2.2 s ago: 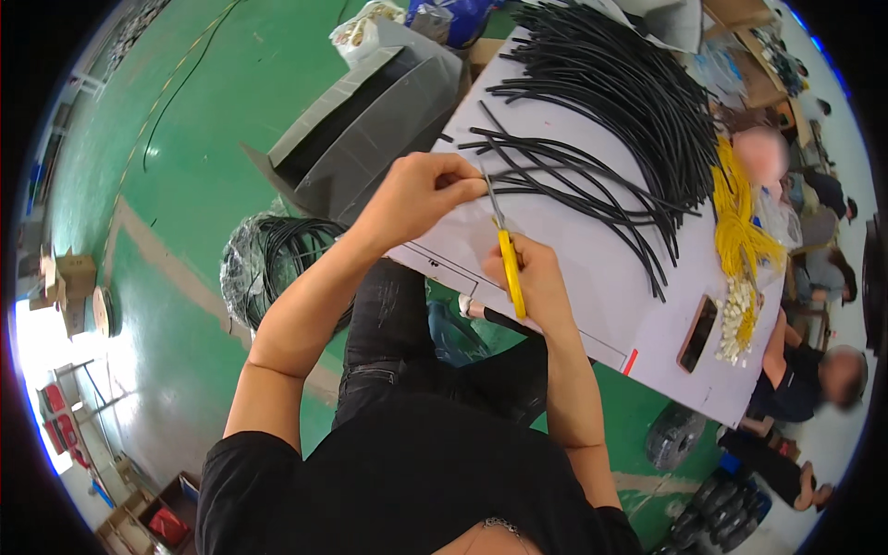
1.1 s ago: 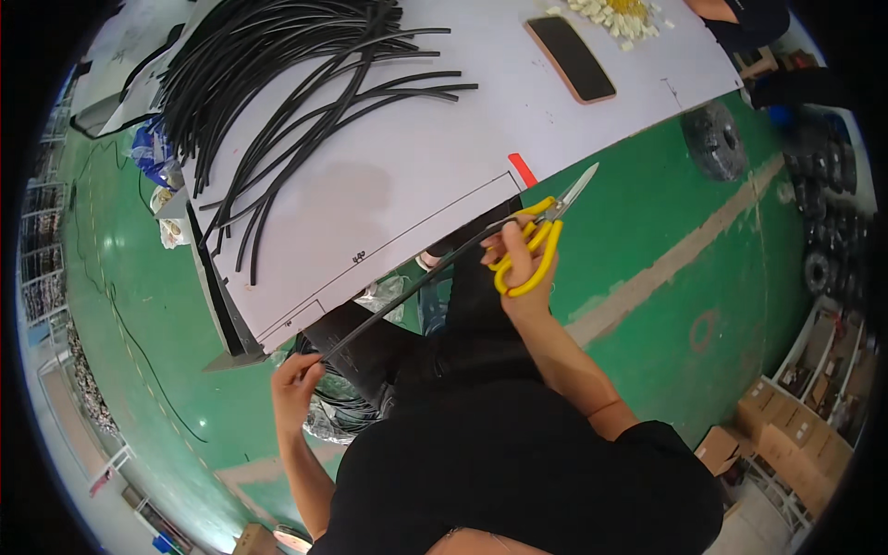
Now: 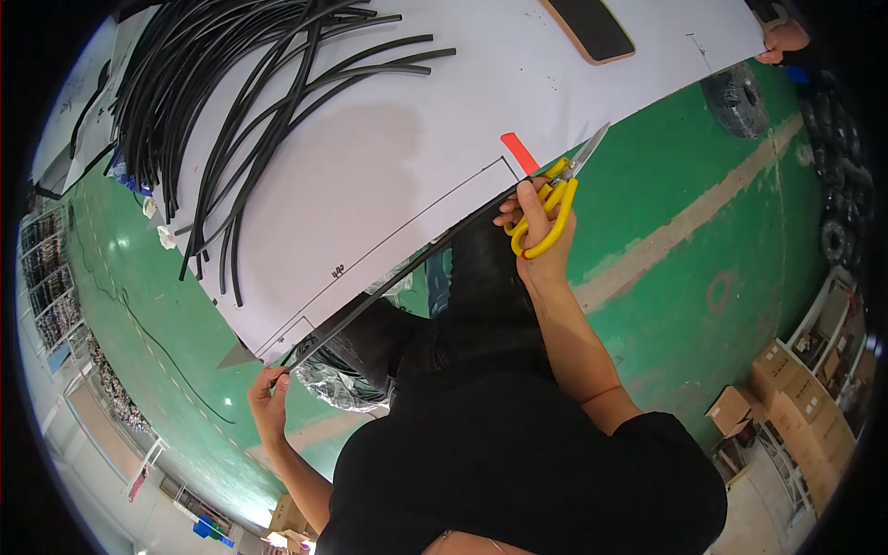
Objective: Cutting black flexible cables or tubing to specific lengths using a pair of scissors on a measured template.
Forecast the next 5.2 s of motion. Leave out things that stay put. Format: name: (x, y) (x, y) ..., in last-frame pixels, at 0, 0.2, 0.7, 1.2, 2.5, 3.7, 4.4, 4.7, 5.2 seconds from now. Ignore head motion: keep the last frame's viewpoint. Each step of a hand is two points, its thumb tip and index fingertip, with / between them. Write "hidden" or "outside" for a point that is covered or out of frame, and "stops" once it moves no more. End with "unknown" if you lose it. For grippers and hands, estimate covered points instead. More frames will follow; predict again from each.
yellow-handled scissors: (555, 194) (554, 195) (560, 195) (574, 188) outside (273, 319) (335, 301) (555, 210) (562, 186)
long black flexible tubing: (405, 272) (405, 272) (409, 272) (373, 289) (226, 203) (210, 301) (312, 346) (385, 303) (394, 268)
left hand: (286, 377)/(285, 375) (286, 379)/(285, 376) (287, 377)/(286, 373) (282, 365)/(279, 359) (219, 341)/(226, 334) (216, 323)/(222, 314) (315, 374)/(307, 355) (299, 389)/(299, 384) (272, 375)/(271, 371)
right hand: (526, 186)/(525, 187) (525, 186)/(524, 185) (531, 187)/(532, 187) (560, 165)/(561, 173) outside (273, 359)/(290, 318) (321, 330)/(322, 316) (519, 198)/(520, 195) (532, 180)/(530, 176)

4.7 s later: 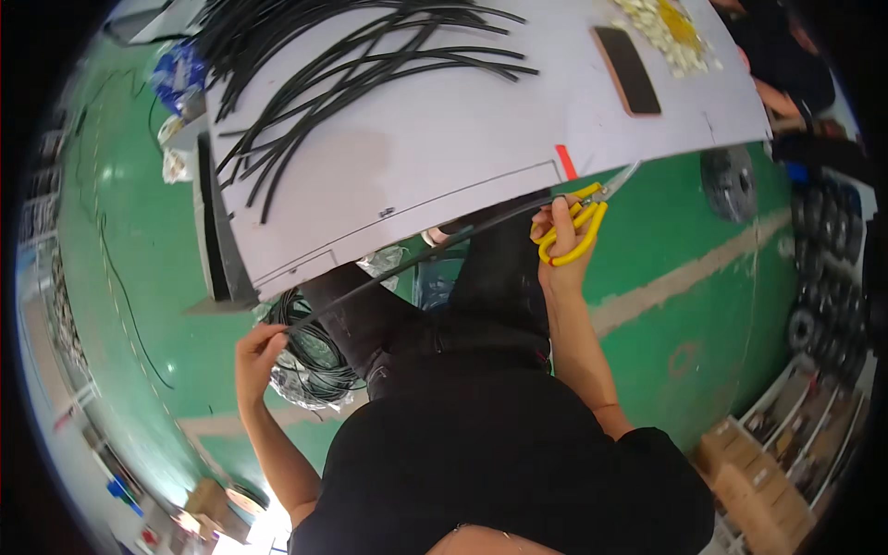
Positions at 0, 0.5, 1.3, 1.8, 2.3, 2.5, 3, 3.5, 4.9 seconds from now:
yellow-handled scissors: (583, 215) (587, 203) (590, 205) (597, 209) (602, 201) (601, 200) outside (305, 199) (417, 188)
long black flexible tubing: (413, 261) (426, 236) (429, 238) (401, 246) (395, 247) (398, 246) (282, 102) (245, 147) (339, 232)
left hand: (282, 338)/(283, 334) (256, 317)/(254, 314) (255, 317)/(255, 314) (265, 304)/(265, 298) (269, 305)/(269, 299) (270, 303)/(269, 296) (239, 206)/(249, 205) (236, 184)/(247, 185) (301, 286)/(307, 275)
right hand: (557, 199)/(556, 198) (565, 192)/(562, 191) (565, 193)/(564, 195) (585, 190)/(586, 190) (589, 179)/(585, 189) (591, 179)/(585, 188) outside/(534, 2) (293, 230)/(316, 215) (374, 207)/(380, 193)

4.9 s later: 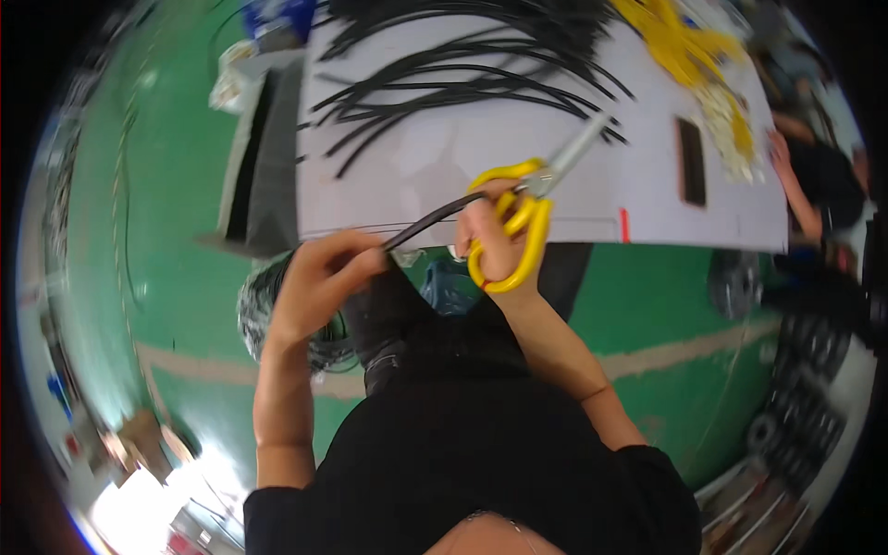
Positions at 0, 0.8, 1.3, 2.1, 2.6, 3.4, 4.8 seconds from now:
yellow-handled scissors: (524, 208) (622, 267) (622, 267) (625, 275) (632, 264) (649, 79) (425, 153)
long black flexible tubing: (430, 219) (486, 250) (482, 250) (463, 252) (454, 251) (397, 64) (323, 164)
left hand: (368, 257)/(372, 248) (293, 270)/(291, 269) (288, 274)/(286, 270) (296, 270)/(295, 266) (303, 265)/(303, 258) (316, 144)/(320, 149) (323, 177)/(333, 169)
right hand: (480, 210)/(486, 199) (611, 249)/(607, 252) (611, 250)/(608, 251) (619, 252)/(625, 253) (629, 246)/(623, 253) (628, 82)/(620, 84) (389, 186)/(395, 175)

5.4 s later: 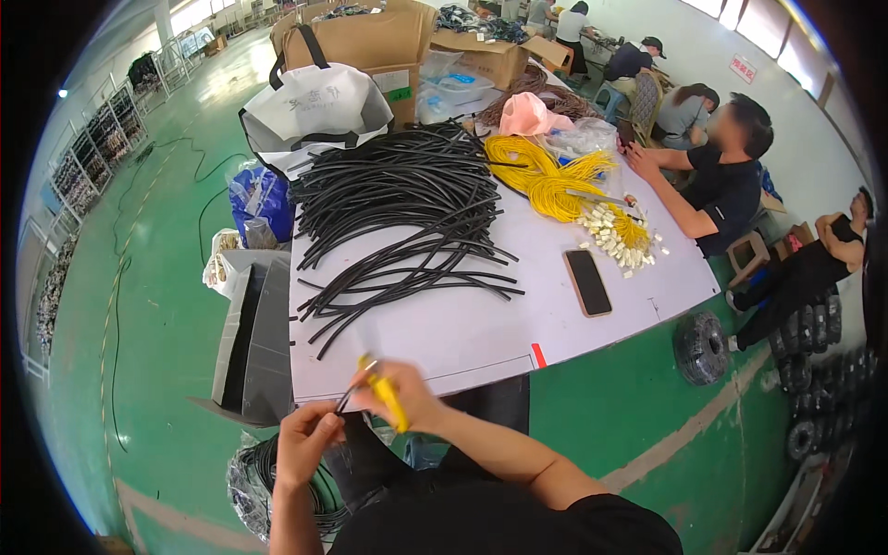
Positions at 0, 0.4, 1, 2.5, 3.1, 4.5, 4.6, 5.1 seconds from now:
yellow-handled scissors: (382, 388) (567, 371) (547, 392) (551, 389) (543, 392) (584, 329) (572, 240) (378, 371)
long black flexible tubing: (344, 401) (430, 399) (427, 409) (432, 409) (421, 413) (382, 376) (361, 308) (330, 309)
left hand: (331, 421)/(334, 410) (287, 433)/(287, 431) (292, 435)/(291, 434) (293, 435)/(293, 433) (296, 440)/(294, 438) (282, 406)/(285, 406) (292, 362)/(297, 365) (313, 332)/(316, 338)
right hand: (363, 392)/(361, 376) (554, 360)/(557, 360) (532, 382)/(532, 385) (535, 379)/(536, 382) (532, 381)/(538, 382) (573, 319)/(576, 318) (566, 235)/(566, 232) (368, 382)/(369, 381)

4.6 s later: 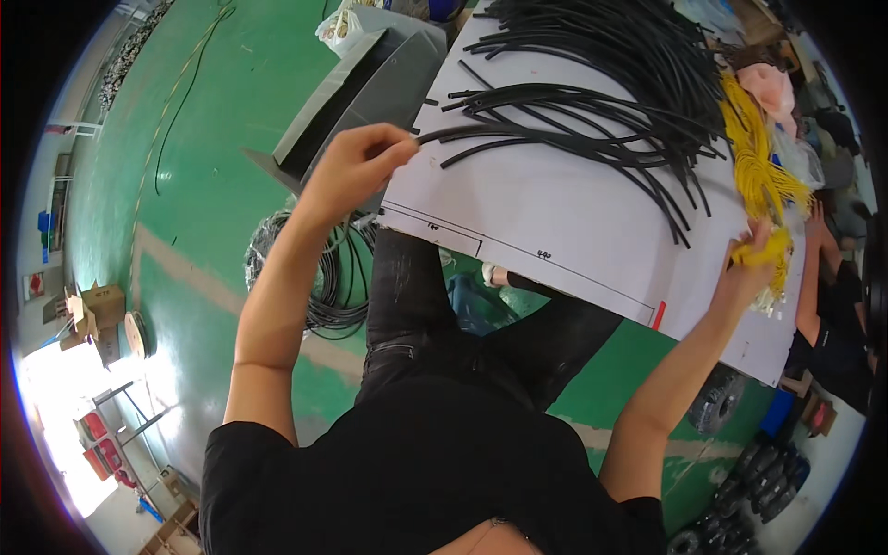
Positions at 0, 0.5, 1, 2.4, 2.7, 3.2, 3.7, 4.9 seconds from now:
yellow-handled scissors: (762, 247) (523, 223) (498, 190) (646, 351) (635, 347) (636, 346) stops
long black flexible tubing: (541, 136) (506, 114) (476, 111) (541, 281) (542, 276) (535, 283) (537, 283) (512, 274)
left hand: (411, 152)/(414, 157) (466, 129)/(462, 138) (461, 122)/(457, 131) (368, 240)/(365, 237) (371, 225)/(371, 220) (362, 234)/(362, 228) stops
right hand: (764, 240)/(761, 234) (512, 236)/(495, 223) (476, 209)/(481, 203) (650, 332)/(648, 336) (633, 330)/(632, 330) (634, 327)/(632, 326) (635, 326)/(633, 326) (648, 329)/(640, 330)

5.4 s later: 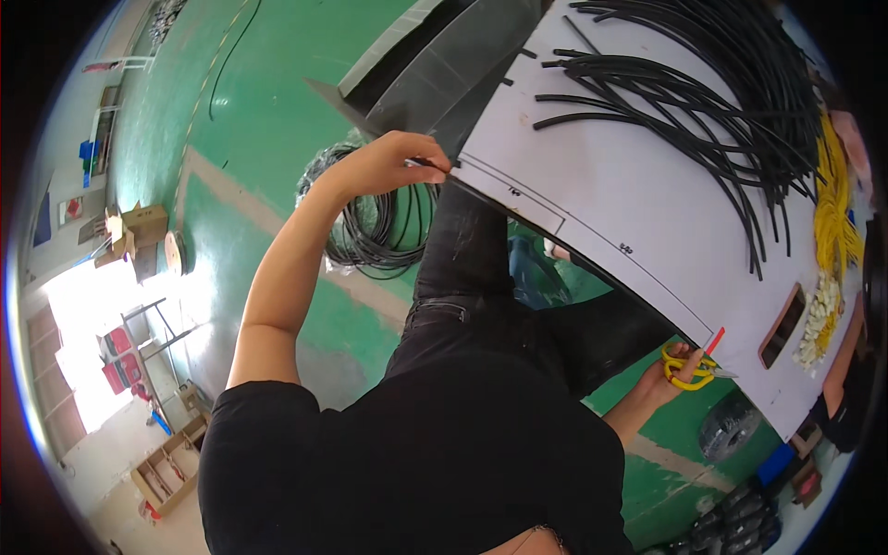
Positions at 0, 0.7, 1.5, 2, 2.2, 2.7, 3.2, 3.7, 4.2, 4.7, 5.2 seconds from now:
yellow-handled scissors: (692, 368) (683, 237) (593, 175) (609, 225) (599, 249) (687, 373) (680, 363) (679, 364) (690, 364) (678, 359) (681, 352)
long black flexible tubing: (581, 259) (655, 81) (586, 86) (561, 212) (561, 232) (602, 286) (603, 275) (600, 276) (612, 276) (585, 265) (593, 263)
left hand: (439, 179)/(443, 172) (543, 94)/(542, 99) (562, 95)/(554, 105) (549, 213)/(563, 196) (550, 239)/(562, 222) (422, 194)/(422, 190) (425, 180)/(423, 178) (420, 178)/(418, 176) (426, 176)/(424, 175) (432, 188)/(430, 184) (418, 172)/(417, 168)
right hand: (703, 355)/(696, 352) (675, 236)/(665, 219) (564, 193)/(573, 185) (566, 222)/(568, 210) (561, 243)/(566, 234) (691, 354)/(689, 353) (686, 343)/(682, 342) (686, 344)/(682, 343) (693, 346)/(691, 345) (678, 343)/(678, 345) (683, 334)/(682, 337)

